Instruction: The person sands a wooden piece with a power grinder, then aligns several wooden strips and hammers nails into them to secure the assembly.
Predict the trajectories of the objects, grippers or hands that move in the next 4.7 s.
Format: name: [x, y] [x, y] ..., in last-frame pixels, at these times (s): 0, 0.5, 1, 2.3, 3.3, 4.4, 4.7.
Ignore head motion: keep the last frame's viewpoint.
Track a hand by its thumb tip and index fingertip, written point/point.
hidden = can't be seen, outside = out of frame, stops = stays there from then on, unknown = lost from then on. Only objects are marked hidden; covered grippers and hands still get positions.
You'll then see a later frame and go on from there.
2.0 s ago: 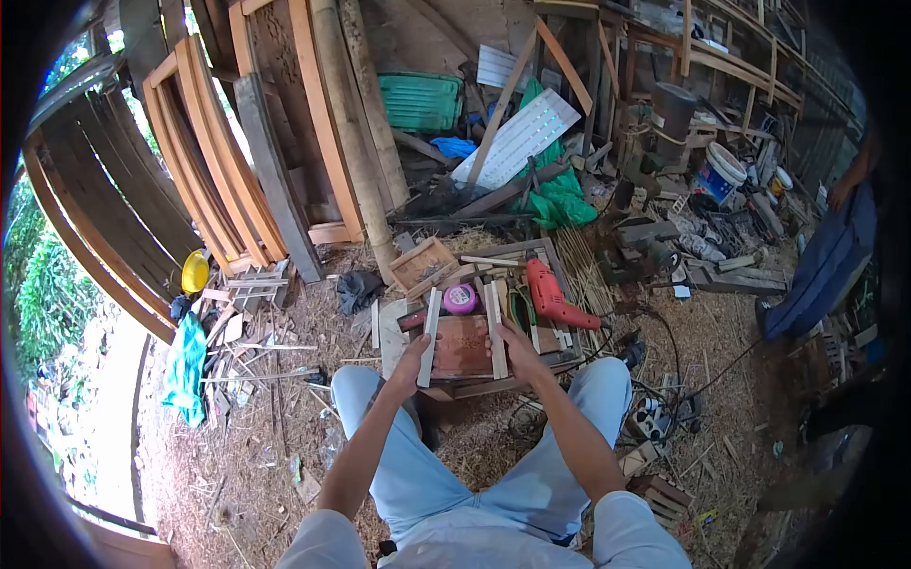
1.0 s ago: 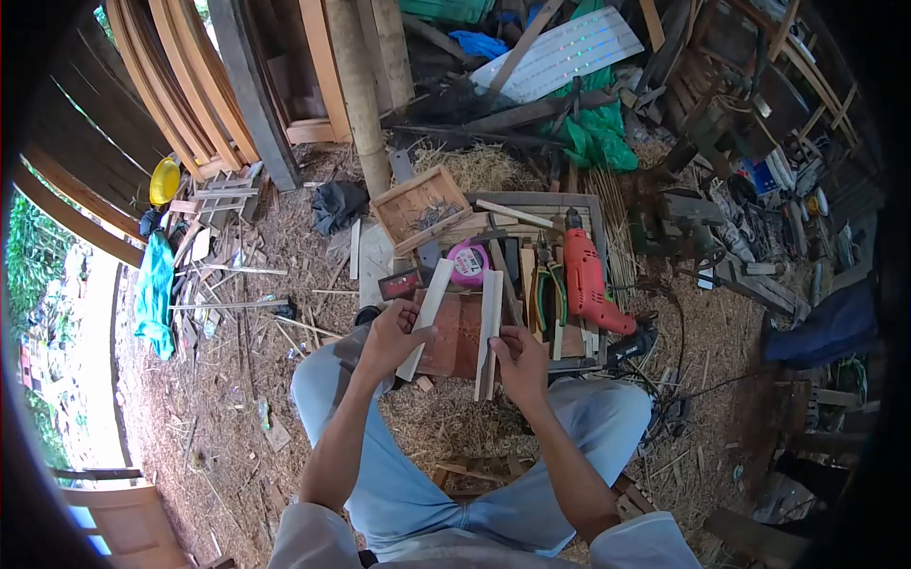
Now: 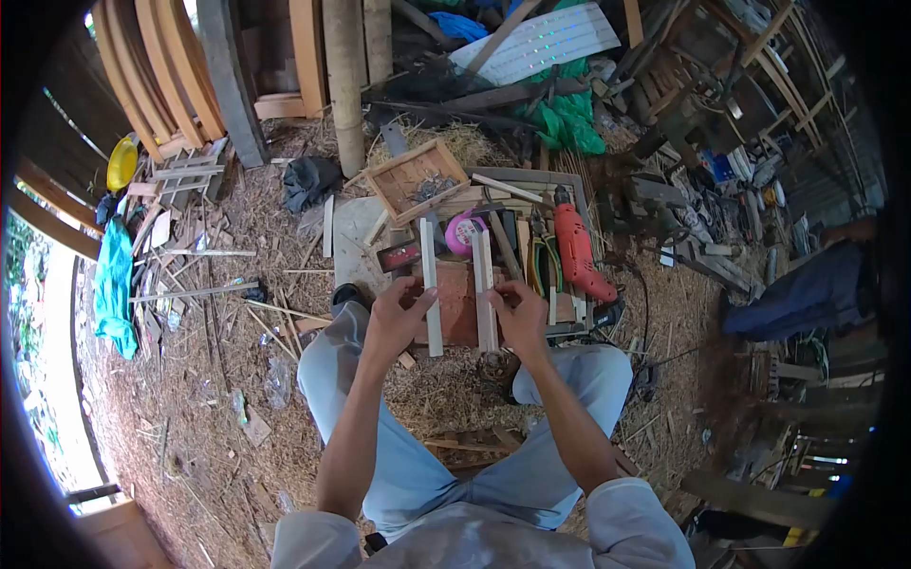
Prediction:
pale wooden strip assembly: [431, 287] [435, 286] [439, 290] [439, 290] [434, 282] [453, 289] [458, 286]
pale wooden strip assembly: [484, 290] [492, 290] [496, 290] [496, 292] [512, 272] [528, 261] [534, 260]
left hand: [433, 288]/[420, 280] [433, 280]/[429, 278] [435, 272]/[433, 263] [448, 279]/[436, 271] [457, 301]/[457, 283] [451, 267]/[457, 250] [456, 264]/[463, 249]
right hand: [491, 290]/[498, 288] [501, 284]/[502, 268] [509, 274]/[503, 260] [506, 286]/[499, 268] [529, 289]/[518, 273] [517, 264]/[519, 247] [529, 262]/[530, 243]

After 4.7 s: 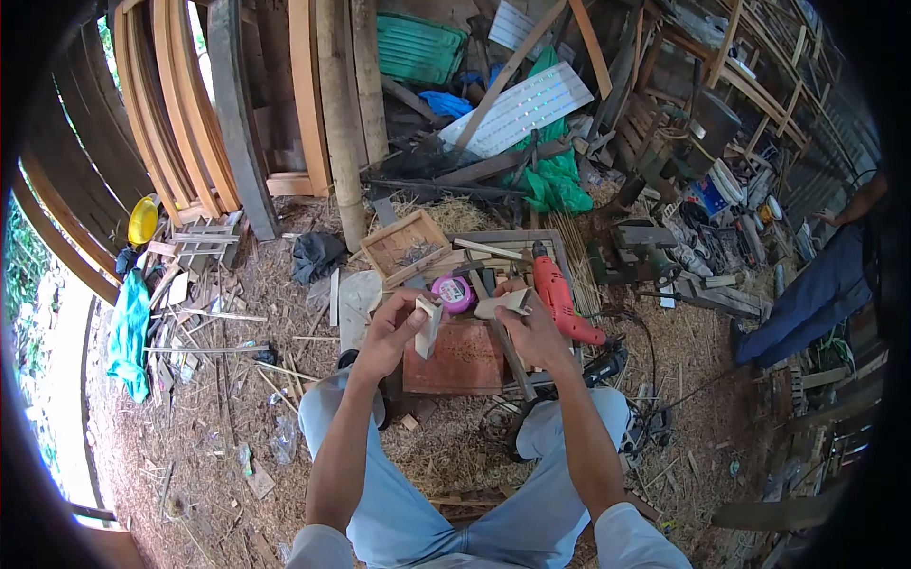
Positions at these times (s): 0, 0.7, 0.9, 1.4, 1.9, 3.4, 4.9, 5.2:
pale wooden strip assembly: [427, 327] [425, 331] [423, 329] [424, 331] [428, 329] [429, 331] [461, 361] [460, 360]
pale wooden strip assembly: [504, 304] [507, 321] [498, 324] [506, 334] [510, 313] [504, 334] [480, 365] [479, 365]
left hand: [423, 306]/[431, 295] [420, 313]/[434, 308] [427, 339]/[431, 311] [429, 343]/[435, 308] [450, 344]/[442, 314] [417, 284]/[408, 266] [463, 309]/[465, 296] [461, 308]/[465, 295]
right hand: [498, 307]/[499, 290] [512, 314]/[507, 284] [503, 324]/[504, 296] [504, 334]/[505, 298] [481, 336]/[491, 317] [514, 292]/[512, 282] [492, 312]/[487, 306] [497, 312]/[489, 306]

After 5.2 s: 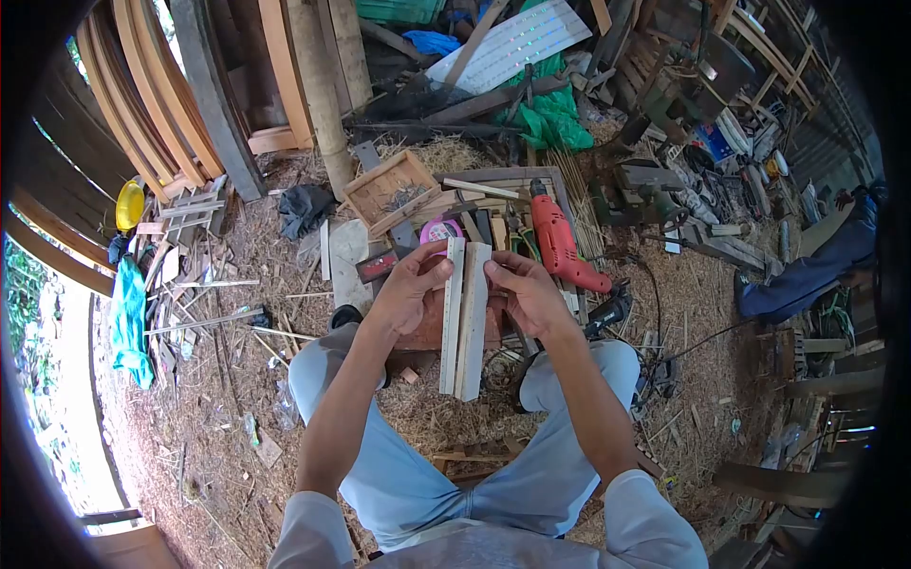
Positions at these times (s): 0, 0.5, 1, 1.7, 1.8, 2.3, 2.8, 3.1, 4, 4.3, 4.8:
pale wooden strip assembly: [451, 316] [452, 314] [452, 309] [457, 290] [453, 280] [452, 278] [450, 282] [445, 272] [446, 274] [463, 252] [431, 237]
pale wooden strip assembly: [473, 320] [476, 315] [484, 315] [487, 288] [489, 278] [475, 277] [468, 281] [471, 275] [468, 273] [479, 263] [473, 227]
left hand: [450, 257]/[455, 241] [449, 259]/[455, 241] [454, 259]/[459, 245] [455, 268]/[449, 243] [456, 278]/[443, 244] [450, 293]/[444, 255] [453, 274]/[443, 240] [450, 280]/[438, 242] [456, 287]/[444, 248] [456, 286]/[452, 257] [448, 260]/[442, 239]
right hand: [491, 260]/[482, 253] [487, 258]/[479, 245] [493, 253]/[485, 241] [486, 265]/[490, 232] [488, 270]/[491, 232] [474, 288]/[475, 248] [469, 274]/[484, 237] [472, 286]/[484, 244] [468, 295]/[479, 260] [468, 292]/[477, 252] [468, 279]/[487, 235]

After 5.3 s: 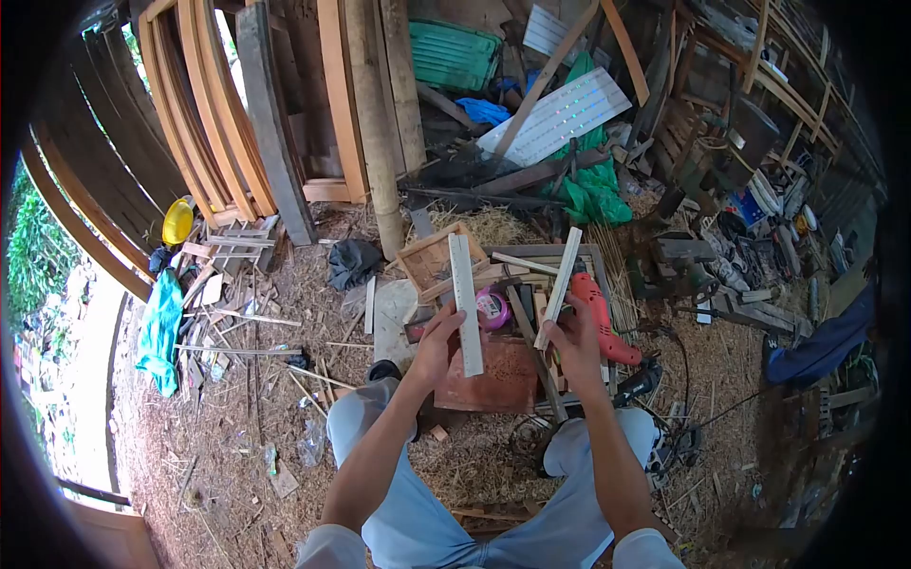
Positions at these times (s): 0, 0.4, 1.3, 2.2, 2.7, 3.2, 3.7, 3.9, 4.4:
pale wooden strip assembly: [465, 304] [470, 312] [483, 279] [465, 311] [495, 336] [488, 340] [484, 343] [491, 337] [499, 341]
pale wooden strip assembly: [558, 287] [562, 283] [559, 285] [495, 294] [460, 298] stops
wooden-handled hammer: [538, 360] [538, 360] [538, 360] [532, 341] [588, 320] [548, 422] [540, 402] [526, 377] [527, 382]
left hand: [462, 308]/[475, 293] [466, 305]/[472, 305] [477, 307]/[474, 269] [458, 308]/[456, 302] [475, 351]/[479, 337] [468, 362]/[467, 346] [471, 348]/[472, 336] [467, 343]/[466, 335] [469, 356]/[470, 342]
right hand: [548, 322]/[565, 294] [560, 319]/[568, 289] [551, 317]/[568, 292] [526, 344]/[537, 326] [578, 304]/[589, 290] [525, 382]/[529, 373] [521, 373]/[529, 363] [510, 366]/[517, 349] [513, 377]/[520, 366]

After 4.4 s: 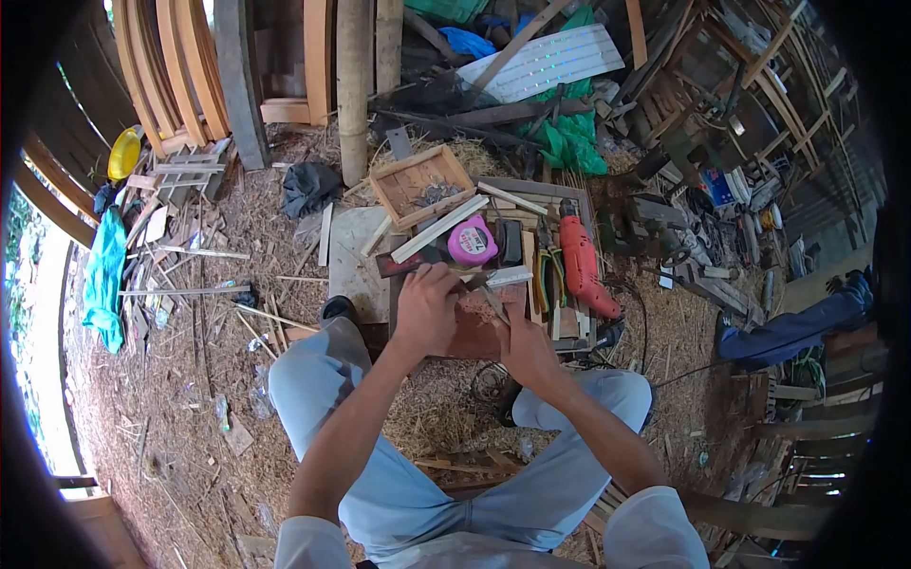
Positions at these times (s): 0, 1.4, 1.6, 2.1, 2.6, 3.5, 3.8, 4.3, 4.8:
wooden-handled hammer: [512, 327] [545, 325] [561, 310] [561, 305] [548, 313] [556, 297] [550, 308] [541, 322] [572, 296]
left hand: [453, 295]/[455, 279] [474, 293]/[471, 278] [475, 289]/[470, 279] [471, 287]/[471, 280] [469, 288]/[469, 282] [473, 290]/[473, 284] [473, 287]/[472, 283] [468, 289]/[468, 282] [468, 293]/[484, 275]
right hand: [500, 321]/[507, 309] [533, 304]/[537, 300] [542, 288]/[550, 300] [541, 289]/[552, 293] [535, 304]/[544, 299] [544, 288]/[553, 286] [542, 302]/[551, 298] [538, 317]/[548, 309] [562, 279]/[572, 283]

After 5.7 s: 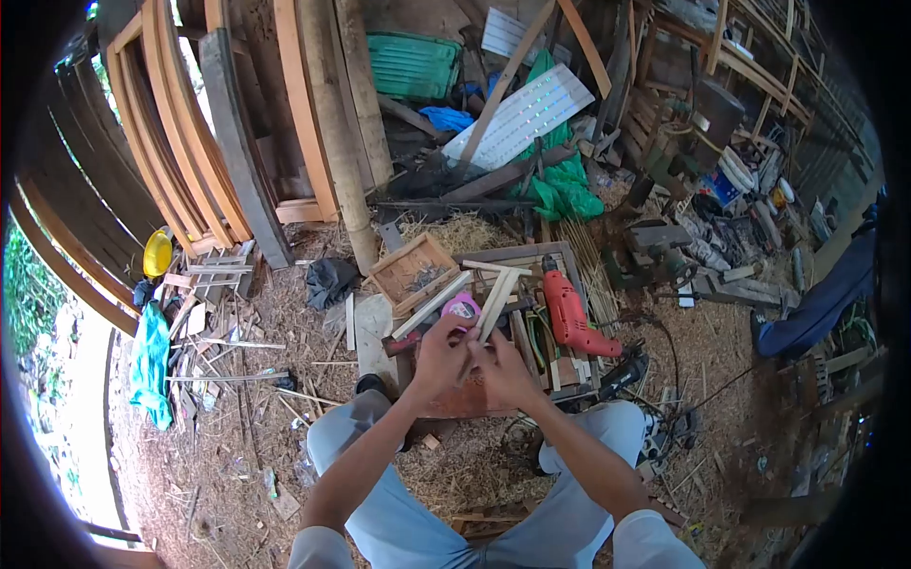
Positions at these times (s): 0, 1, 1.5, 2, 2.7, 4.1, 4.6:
pale wooden strip assembly: [491, 313] [493, 319] [497, 319] [495, 324] [496, 330] [509, 327] [494, 321]
pale wooden strip assembly: [433, 304] [433, 318] [456, 310] [452, 314] [457, 315] [448, 319] [448, 339]
left hand: [471, 330]/[472, 320] [430, 331]/[433, 318] [448, 302]/[462, 309] [447, 304]/[462, 311] [450, 307]/[461, 312] [474, 330]/[473, 326] [451, 333]/[441, 324]
right hand: [474, 341]/[471, 331] [493, 330]/[495, 339] [493, 322]/[495, 327] [495, 326]/[490, 329] [498, 324]/[489, 340] [516, 340]/[500, 332] [485, 340]/[503, 311]

